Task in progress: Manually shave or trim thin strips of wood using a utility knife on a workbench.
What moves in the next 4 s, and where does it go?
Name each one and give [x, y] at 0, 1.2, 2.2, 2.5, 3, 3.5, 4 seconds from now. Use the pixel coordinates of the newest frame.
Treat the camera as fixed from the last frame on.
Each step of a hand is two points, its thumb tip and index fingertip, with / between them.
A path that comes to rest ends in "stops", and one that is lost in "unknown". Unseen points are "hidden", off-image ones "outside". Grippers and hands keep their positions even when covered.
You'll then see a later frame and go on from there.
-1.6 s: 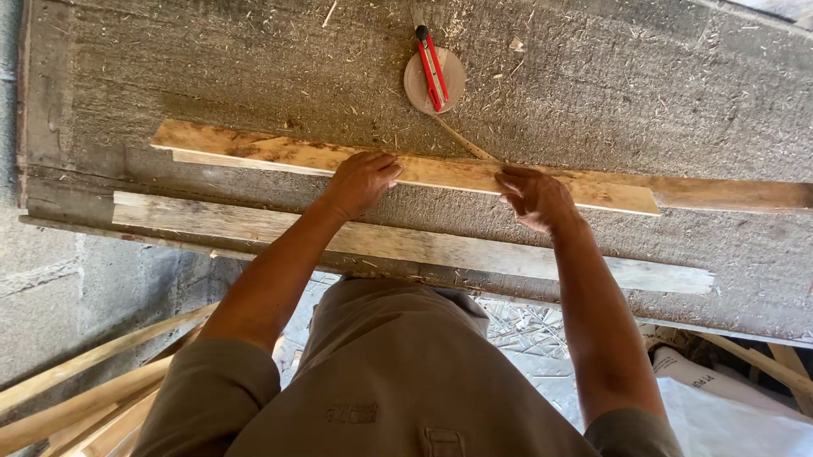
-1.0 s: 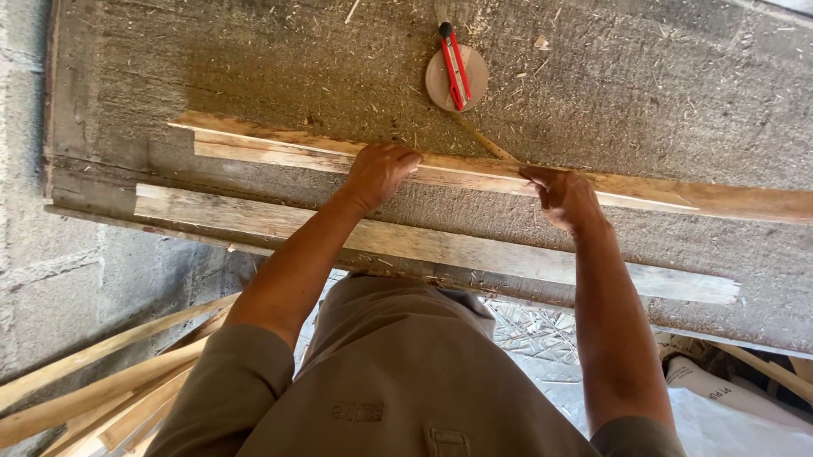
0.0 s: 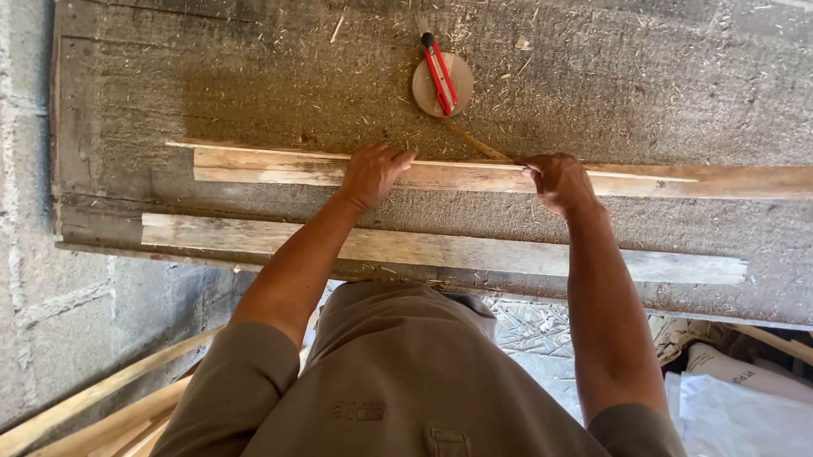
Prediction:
short orange-brown wood strip: [432, 163] [417, 124] [384, 9] outside outside outside outside
left hand: [403, 163]/[414, 151] [379, 142]/[375, 87] [336, 32]/outside [323, 63]/[282, 57] [334, 84]/[281, 60] [338, 89]/[286, 63] [339, 89]/[285, 62]
right hand: [532, 169]/[515, 163] [518, 156]/[519, 107] [521, 71]/[518, 34] [479, 22]/outside outside outside outside

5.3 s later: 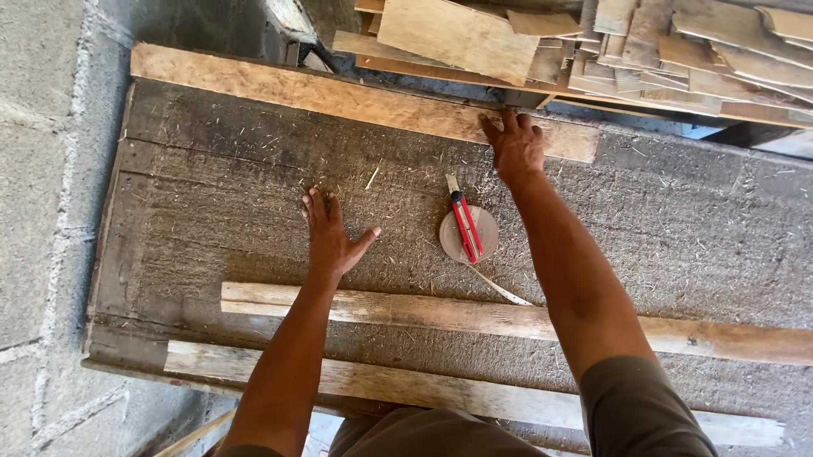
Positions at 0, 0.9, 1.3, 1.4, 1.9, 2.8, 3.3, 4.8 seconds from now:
short orange-brown wood strip: [366, 103] [559, 136] stops
pale grey-stained wood strip: [470, 396] [470, 396] [470, 396] [470, 396] [468, 384] [475, 376] [482, 368] [495, 377]
left hand: [378, 229]/[327, 191] [378, 229]/[326, 188] [391, 273]/[358, 230] [399, 308]/[374, 270] [430, 406]/[422, 373] [438, 392]/[433, 371] [415, 383]/[408, 369] [269, 322]/[268, 319]
right hand: [508, 149]/[479, 115] [539, 250]/[553, 214] [536, 368]/[562, 344] [526, 381]/[551, 351] [518, 418]/[524, 379] [532, 413]/[529, 390] [548, 384]/[544, 379] [605, 399]/[617, 386]

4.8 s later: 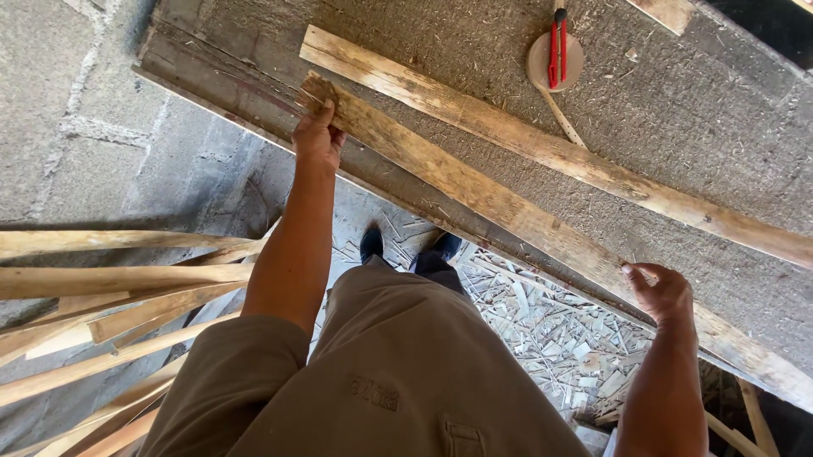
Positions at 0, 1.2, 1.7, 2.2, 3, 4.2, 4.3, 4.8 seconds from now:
pale grey-stained wood strip: [527, 222] [528, 231] [562, 229] [543, 223] [530, 200] [542, 206] [549, 207] [539, 202]
left hand: [329, 100]/[325, 101] [345, 106]/[335, 104] [366, 112]/[355, 112] [357, 116]/[342, 116] [335, 111]/[345, 120] [344, 107]/[356, 108] [354, 106]/[366, 107] [375, 101]/[387, 110]
right hand: [623, 268]/[634, 266] [599, 268]/[593, 282] [599, 239]/[599, 257] [576, 228]/[578, 241] [590, 218]/[590, 221] [596, 225]/[598, 228] [601, 227]/[603, 232] [612, 233]/[608, 240]

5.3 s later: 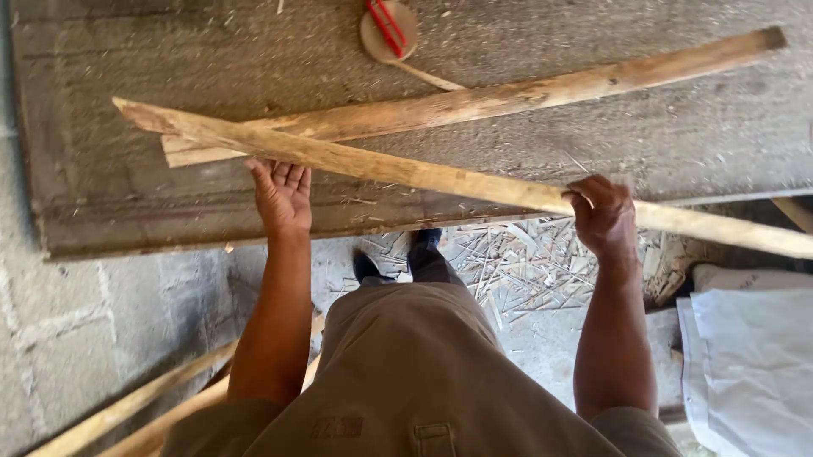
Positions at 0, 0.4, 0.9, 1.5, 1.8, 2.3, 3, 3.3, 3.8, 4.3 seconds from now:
pale grey-stained wood strip: [489, 187] [582, 187] [736, 246] [689, 164] [674, 161] [644, 159] [631, 158] [630, 159] [625, 163] [632, 160]
left hand: [250, 165]/[276, 150] [299, 166]/[318, 165] [379, 183]/[385, 185] [432, 206]/[418, 184] [405, 190]/[407, 178] [366, 178]/[369, 176] [359, 180]/[357, 169] [358, 179]/[356, 170] [355, 180]/[353, 170] [351, 188]/[349, 178]
right hand: [574, 191]/[568, 191] [628, 281]/[628, 273] [742, 257]/[744, 255] [756, 167]/[779, 167] [729, 165]/[747, 160] [671, 155]/[690, 156] [651, 156]/[661, 163] [648, 156]/[659, 164] [643, 157]/[650, 164] [632, 157]/[638, 159]

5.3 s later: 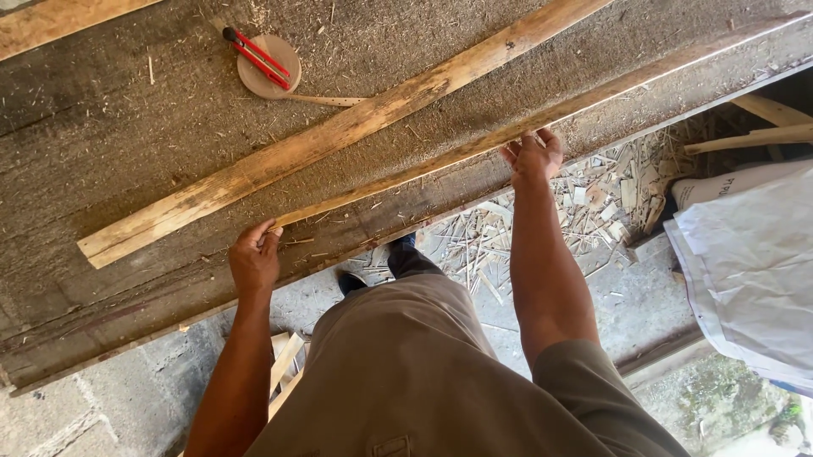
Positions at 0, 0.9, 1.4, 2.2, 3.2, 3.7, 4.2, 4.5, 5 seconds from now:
pale grey-stained wood strip: [540, 121] [535, 124] [531, 127] [520, 122] hidden hidden [538, 160] [431, 171] [329, 203]
left hand: [279, 229]/[273, 221] [291, 223]/[290, 213] [292, 223]/[274, 205] [250, 223]/[242, 211] [267, 230]/[259, 221] [299, 242]/[296, 237] [266, 249]/[269, 249] [184, 265]/[183, 258] [190, 264]/[191, 265]
right hand: [525, 128]/[536, 127] [544, 113]/[539, 119] [529, 131]/[528, 127] [521, 118]/[515, 122] unknown

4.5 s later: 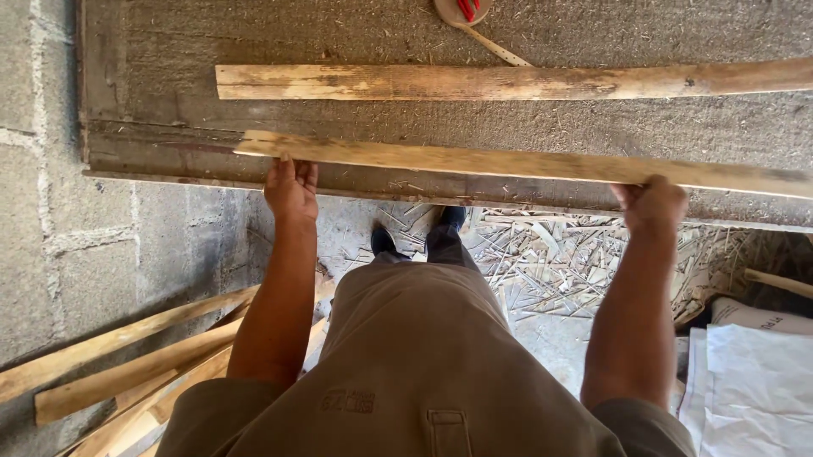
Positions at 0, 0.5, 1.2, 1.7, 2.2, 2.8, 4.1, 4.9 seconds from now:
pale grey-stained wood strip: [559, 165] [444, 154] [369, 150] [362, 141] [348, 146] [358, 145] [476, 175] [479, 179]
red utility knife: [467, 9] [467, 9] [467, 9] [467, 9] outside outside [667, 250] [661, 213]
left hand: [284, 154]/[283, 148] [290, 155]/[288, 157] [229, 163]/[227, 159] [256, 157]/[248, 164] [398, 162]/[390, 132] [405, 161]/[400, 135] [590, 188]/[598, 165] [588, 167]/[601, 160]
right hand: [651, 181]/[646, 178] [519, 158]/[513, 161] [534, 150]/[541, 152] [509, 93]/[516, 91] outside outside [649, 265]/[654, 262] [647, 231]/[657, 213]

